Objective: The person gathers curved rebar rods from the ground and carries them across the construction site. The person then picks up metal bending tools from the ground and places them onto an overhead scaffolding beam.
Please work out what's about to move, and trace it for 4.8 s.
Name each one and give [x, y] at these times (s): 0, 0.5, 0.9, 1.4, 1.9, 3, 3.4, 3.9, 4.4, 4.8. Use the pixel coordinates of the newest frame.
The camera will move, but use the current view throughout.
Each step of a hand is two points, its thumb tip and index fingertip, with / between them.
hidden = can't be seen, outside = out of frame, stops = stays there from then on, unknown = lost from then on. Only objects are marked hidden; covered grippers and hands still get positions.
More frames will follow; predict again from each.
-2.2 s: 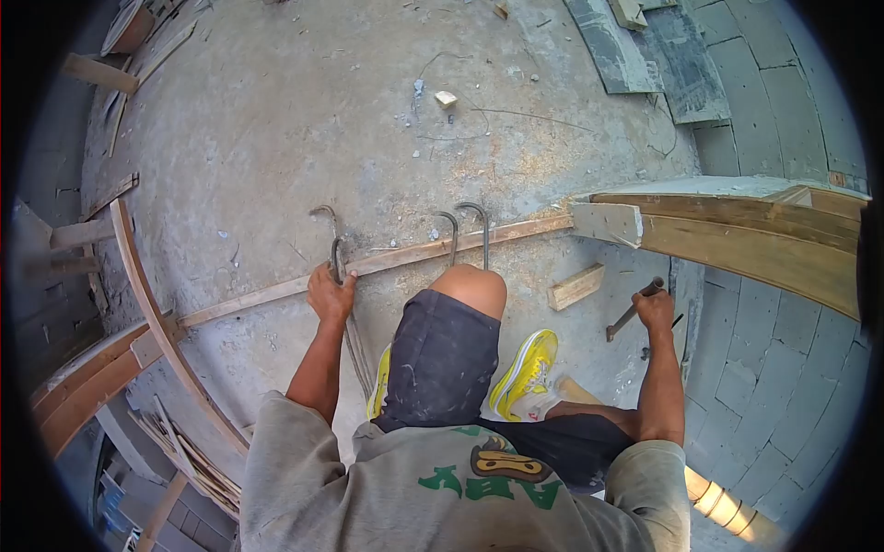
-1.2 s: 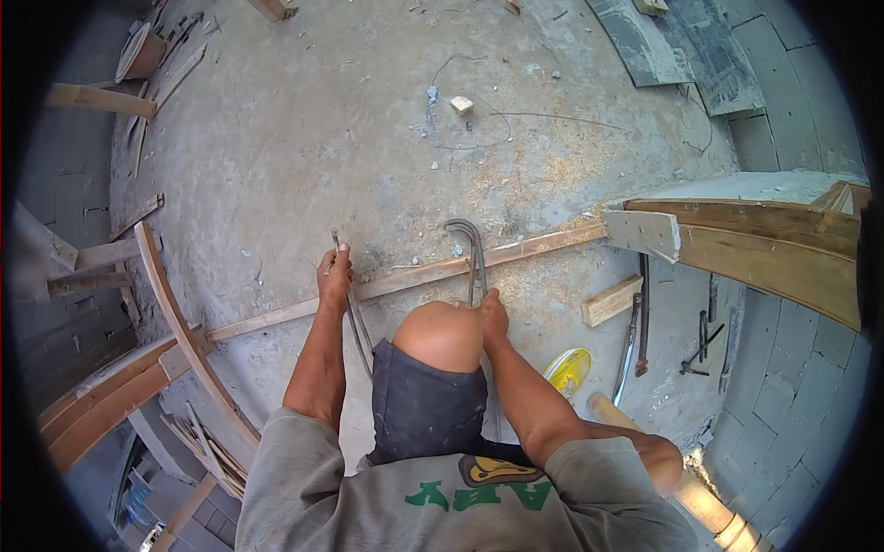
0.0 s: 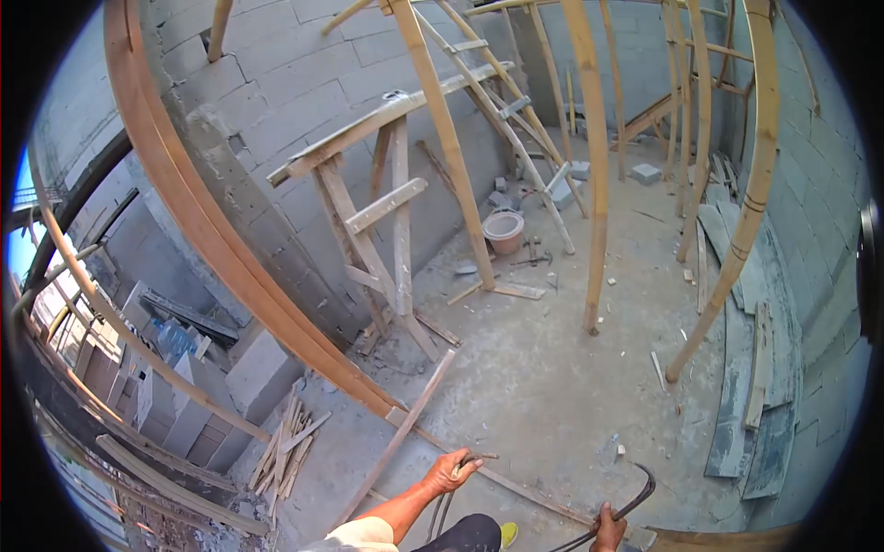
bundle of hooked rebar rods: [445, 500] [410, 468] [373, 430] [419, 396] [404, 383] [279, 348] [255, 364] [223, 356] [207, 360] [189, 347]
pair of hooked rebar rods: [608, 522] [526, 480] [408, 397] hidden hidden hidden hidden hidden hidden hidden

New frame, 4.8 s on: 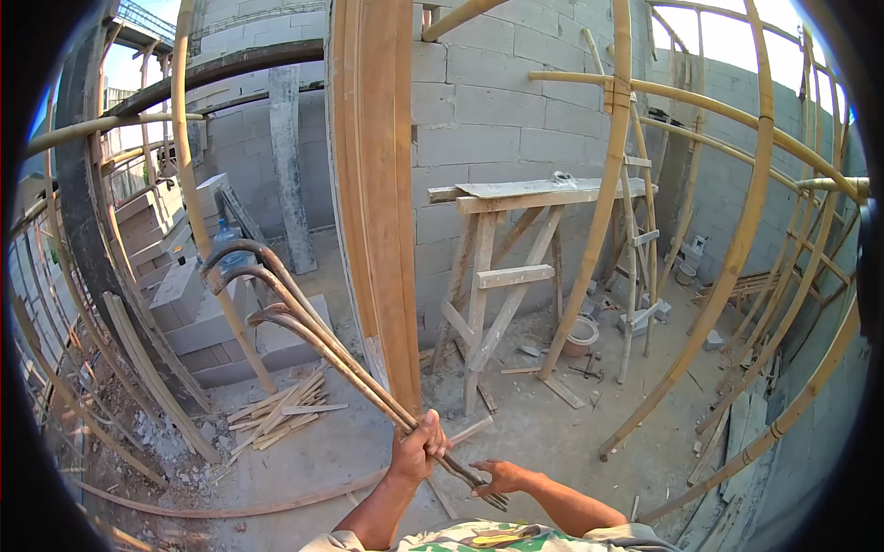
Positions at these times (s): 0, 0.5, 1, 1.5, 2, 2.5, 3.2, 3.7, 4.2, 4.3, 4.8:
bundle of hooked rebar rods: [359, 375] [468, 315] [511, 301] [501, 345] [515, 350] [529, 354] [585, 366] [575, 367] [591, 368] stops
left hand: [430, 413]/[427, 444] [556, 358]/[547, 387] [602, 322]/[594, 321] [612, 303]/[602, 295] unknown
right hand: [472, 496]/[472, 464] [522, 468]/[530, 467] [543, 443]/[548, 447] [540, 452]/[536, 448] unknown

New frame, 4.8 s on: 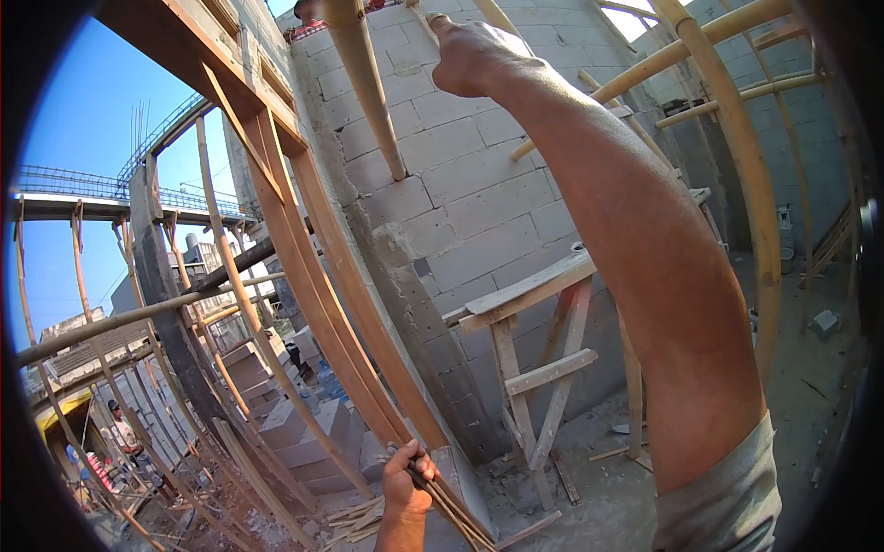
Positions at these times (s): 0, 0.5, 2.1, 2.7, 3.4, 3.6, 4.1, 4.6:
bundle of hooked rebar rods: [438, 494] [443, 493] [453, 489] [478, 496] [423, 482] [408, 487] [351, 501] [314, 497]
left hand: [409, 442]/[419, 452] [417, 440]/[425, 451] [436, 442]/[443, 453] [441, 426]/[451, 443] [341, 399]/[366, 411] [321, 410]/[342, 417] [251, 442]/[280, 439] [334, 508]/[348, 512]
right hand: [457, 67]/[445, 24] [456, 78]/[444, 41] [460, 141]/[457, 114] outside/[494, 535] outside outside outside outside/[380, 548]

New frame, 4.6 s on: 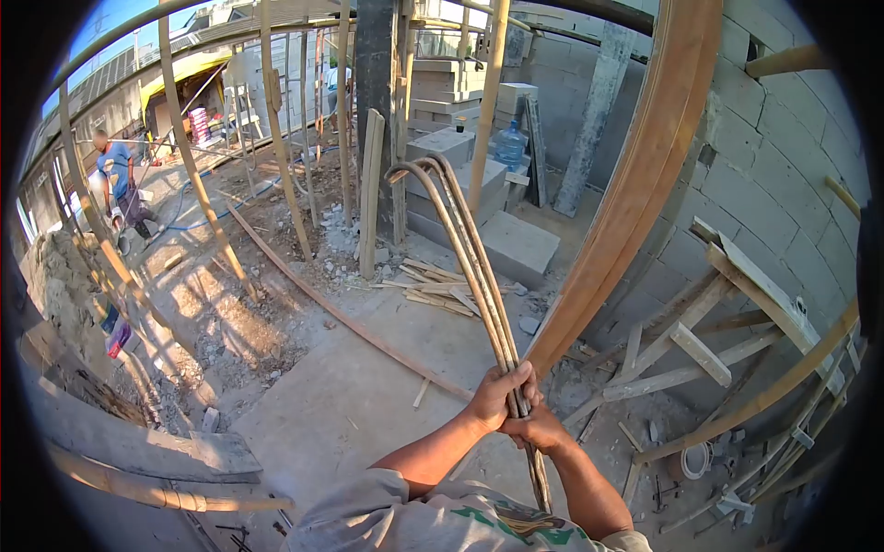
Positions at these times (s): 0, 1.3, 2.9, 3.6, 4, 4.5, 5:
bundle of hooked rebar rods: [495, 317] hidden hidden [472, 149] [513, 143] [549, 189] [570, 145]

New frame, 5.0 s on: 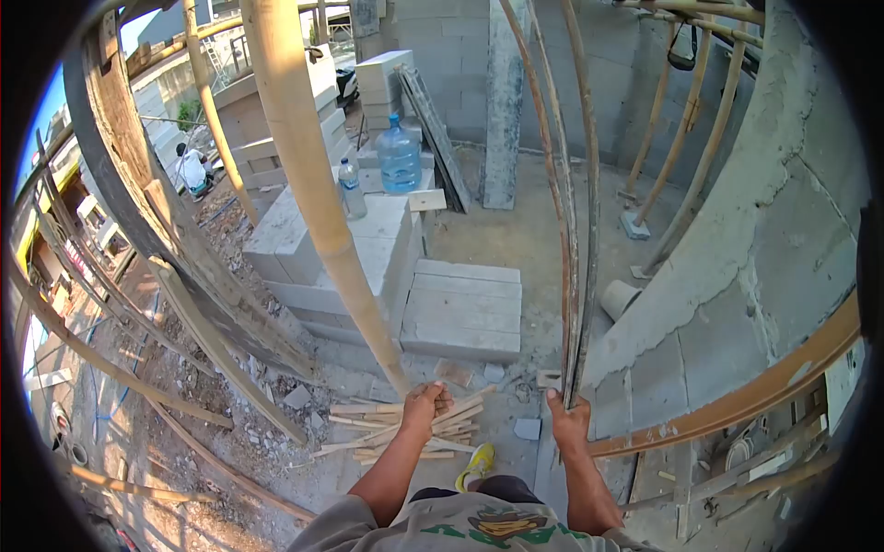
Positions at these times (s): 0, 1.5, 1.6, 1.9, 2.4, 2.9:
bundle of hooked rebar rods: [573, 221] [401, 0] outside outside outside hidden
left hand: [439, 382]/[444, 388] [355, 133]/[355, 143] [358, 130]/[358, 140] [359, 136]/[358, 147] [340, 179]/[345, 182] [342, 180]/[344, 186]
right hand: [551, 389]/[553, 403] [427, 42]/[431, 49] [414, 24]/[418, 30] outside outside outside

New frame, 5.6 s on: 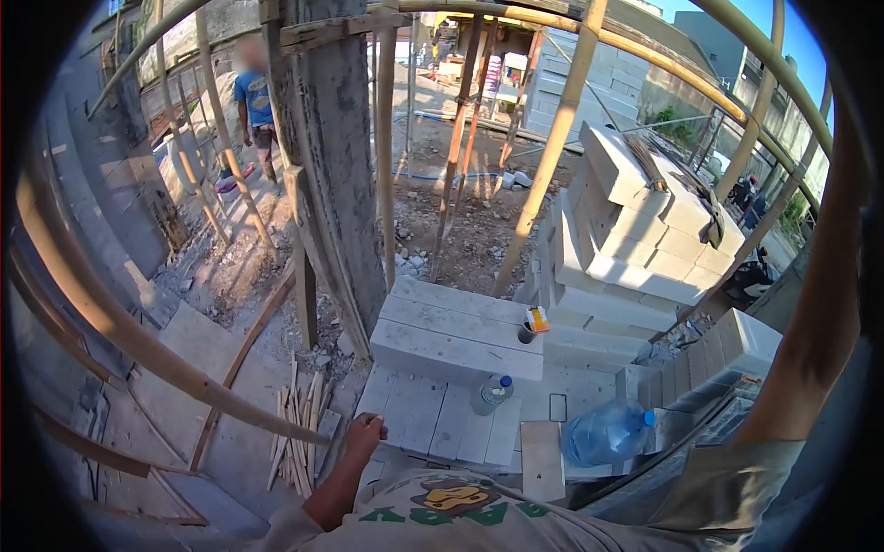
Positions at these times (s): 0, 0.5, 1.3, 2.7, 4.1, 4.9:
left hand: [379, 420]/[381, 422] [347, 457]/[349, 460] [249, 500]/[265, 497] [175, 496]/[180, 494] [113, 363]/[118, 365] [150, 295]/[154, 298]

